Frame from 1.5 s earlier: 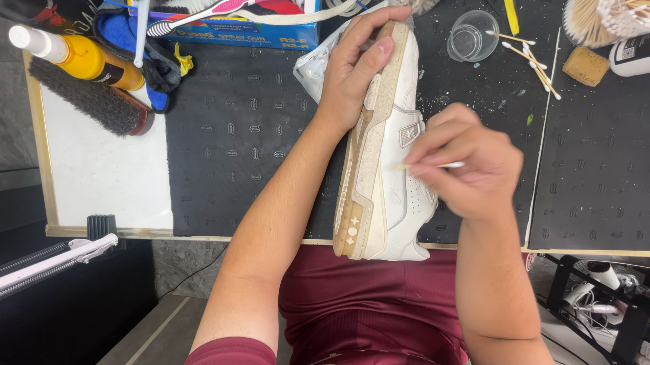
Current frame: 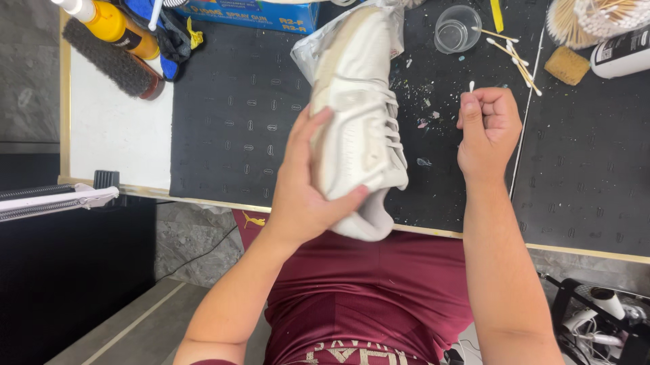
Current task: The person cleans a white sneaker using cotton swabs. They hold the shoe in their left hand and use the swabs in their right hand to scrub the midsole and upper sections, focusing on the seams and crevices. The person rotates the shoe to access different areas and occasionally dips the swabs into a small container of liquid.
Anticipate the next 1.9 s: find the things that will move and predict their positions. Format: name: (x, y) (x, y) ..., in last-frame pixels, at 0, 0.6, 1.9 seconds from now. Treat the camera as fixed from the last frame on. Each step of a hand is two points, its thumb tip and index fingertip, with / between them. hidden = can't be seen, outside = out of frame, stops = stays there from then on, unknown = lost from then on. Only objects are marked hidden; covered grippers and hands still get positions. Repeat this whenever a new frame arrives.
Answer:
white sneaker: (355, 122) (356, 135) (392, 127)
cotton swab: (471, 93) (478, 92) (499, 83)
left hand: (362, 192)/(323, 111) (363, 201)/(316, 153) (392, 177)/(401, 54)
right hand: (467, 96)/(471, 98) (478, 94)/(476, 94) (493, 87)/(513, 76)

